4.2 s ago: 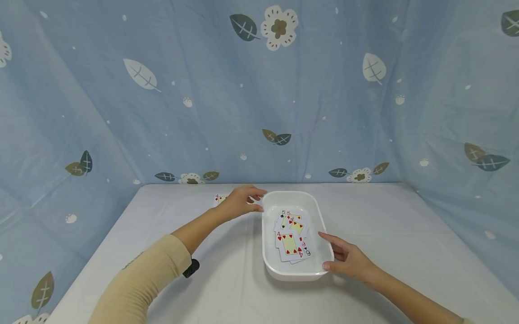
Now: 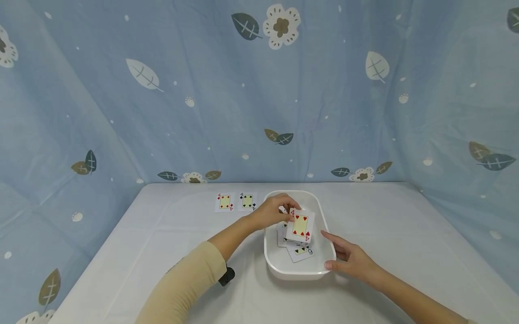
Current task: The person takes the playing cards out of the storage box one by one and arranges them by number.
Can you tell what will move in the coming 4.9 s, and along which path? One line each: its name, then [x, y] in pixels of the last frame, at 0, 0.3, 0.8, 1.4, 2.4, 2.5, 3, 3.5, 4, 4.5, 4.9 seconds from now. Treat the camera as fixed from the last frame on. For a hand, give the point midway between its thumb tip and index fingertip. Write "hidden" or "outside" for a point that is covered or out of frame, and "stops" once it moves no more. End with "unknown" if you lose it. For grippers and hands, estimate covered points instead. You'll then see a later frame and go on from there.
four of hearts playing card: [301, 225] [297, 218] [284, 207] [265, 200] [227, 200] [222, 201] [208, 200] [200, 201] stops
left hand: [297, 216] [292, 209] [278, 199] [258, 191] [218, 194] [214, 195] [200, 193] [194, 193] [194, 190] [195, 192] [195, 195]

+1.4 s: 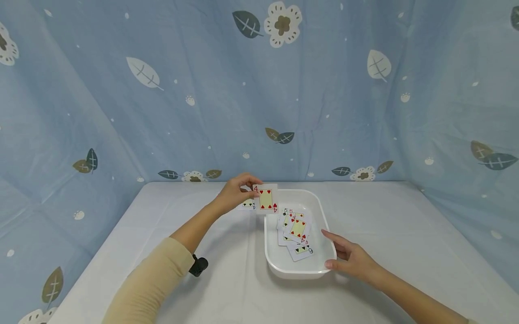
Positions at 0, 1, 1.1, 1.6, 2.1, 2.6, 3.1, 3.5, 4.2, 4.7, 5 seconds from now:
four of hearts playing card: [266, 199] [227, 199] [223, 200] [208, 199] [201, 200] [201, 197] [202, 198] stops
left hand: [259, 190] [219, 193] [215, 193] [201, 192] [195, 192] [195, 189] [195, 191] [195, 194] [197, 195] [202, 188] [209, 187]

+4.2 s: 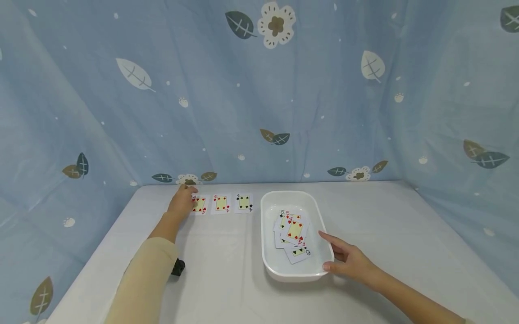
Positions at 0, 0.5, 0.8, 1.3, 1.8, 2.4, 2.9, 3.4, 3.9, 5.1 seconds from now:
left hand: [192, 198] [197, 191] [204, 190] [225, 193] [251, 197] [274, 205] [288, 218] [292, 223] stops

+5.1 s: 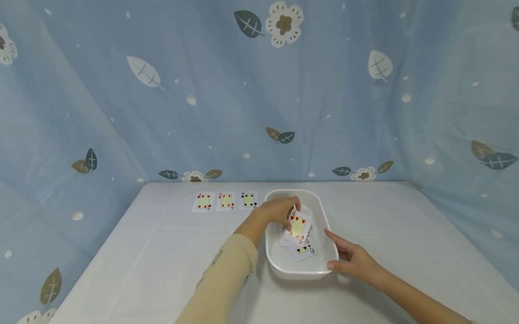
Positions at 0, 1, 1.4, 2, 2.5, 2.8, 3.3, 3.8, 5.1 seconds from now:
four of hearts playing card: [298, 226] [302, 214] [296, 203] [275, 187] [244, 183] [229, 185] [208, 184] [187, 192] [181, 198]
left hand: [295, 222] [298, 206] [291, 196] [268, 180] [236, 176] [221, 179] [199, 178] [177, 184] [171, 192]

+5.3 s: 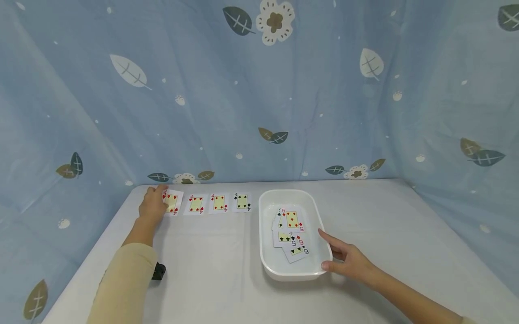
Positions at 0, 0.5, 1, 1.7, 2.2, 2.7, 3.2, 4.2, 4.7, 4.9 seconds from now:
left hand: [161, 197] [163, 199] [172, 186] [199, 187] [218, 188] [237, 192] [258, 198] [294, 210] [293, 219] [291, 218]

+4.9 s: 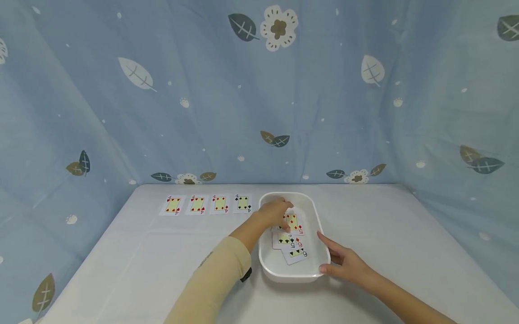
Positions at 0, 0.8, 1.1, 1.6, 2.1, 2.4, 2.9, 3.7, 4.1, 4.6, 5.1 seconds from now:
five of diamonds playing card: [293, 222] [292, 230] [292, 231] [295, 232] [296, 233] [299, 227] [302, 217] [281, 206] [267, 210] [251, 217] [239, 216]
left hand: [291, 219] [290, 230] [291, 230] [292, 231] [294, 227] [296, 218] [298, 207] [277, 197] [261, 201] [243, 208] [231, 207]

